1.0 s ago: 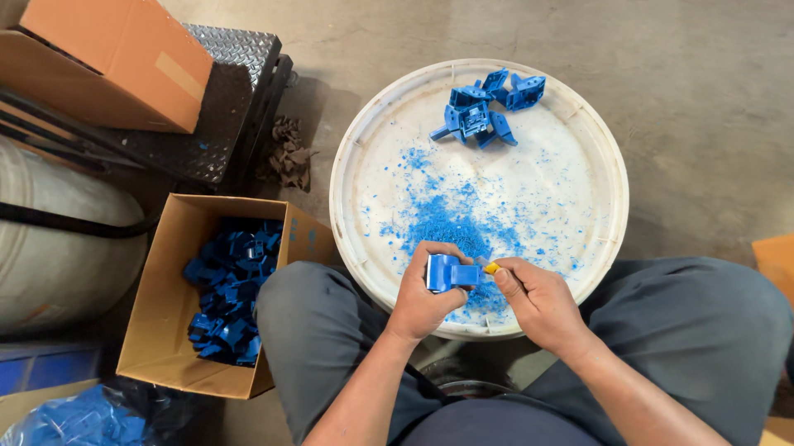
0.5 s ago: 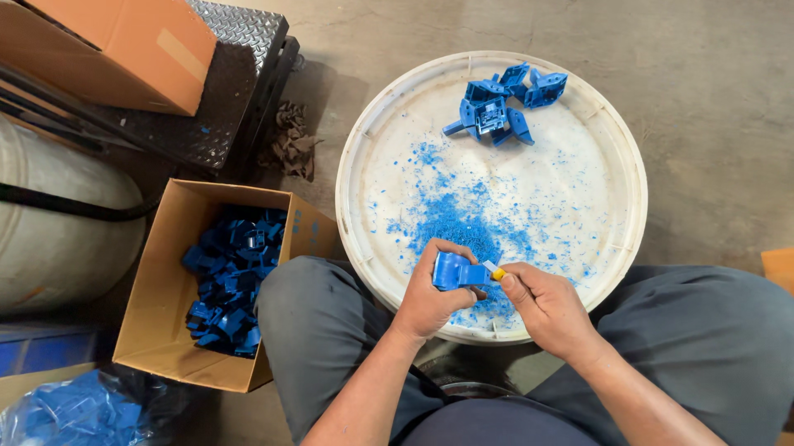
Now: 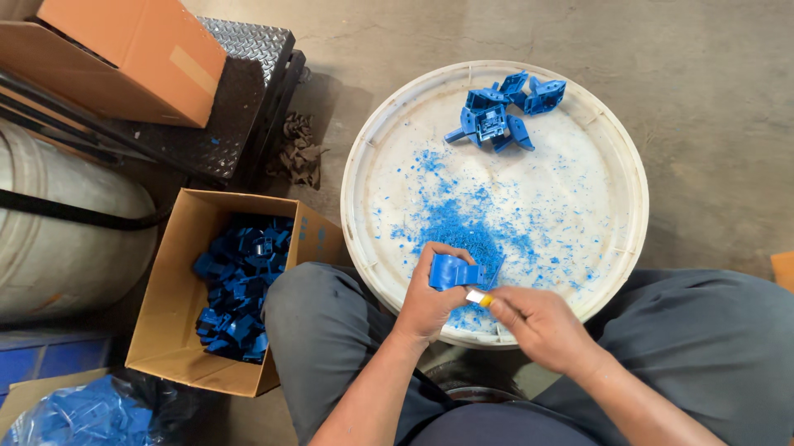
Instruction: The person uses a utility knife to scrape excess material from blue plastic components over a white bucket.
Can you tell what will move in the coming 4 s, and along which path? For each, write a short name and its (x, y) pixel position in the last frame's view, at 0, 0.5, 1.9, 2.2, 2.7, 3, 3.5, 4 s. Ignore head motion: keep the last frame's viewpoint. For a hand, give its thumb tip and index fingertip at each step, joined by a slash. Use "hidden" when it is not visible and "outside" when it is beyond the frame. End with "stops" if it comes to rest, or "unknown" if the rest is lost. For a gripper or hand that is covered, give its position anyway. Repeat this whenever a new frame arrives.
yellow utility knife: (486, 301) (516, 279) (493, 286) (492, 287) (492, 286) (492, 289) (493, 287) (491, 293)
right hand: (493, 305)/(486, 299) (509, 284)/(502, 270) (496, 290)/(495, 286) (495, 291)/(494, 286) (496, 292)/(495, 287) (497, 292)/(495, 286) (496, 292)/(495, 287) (494, 300)/(496, 300)

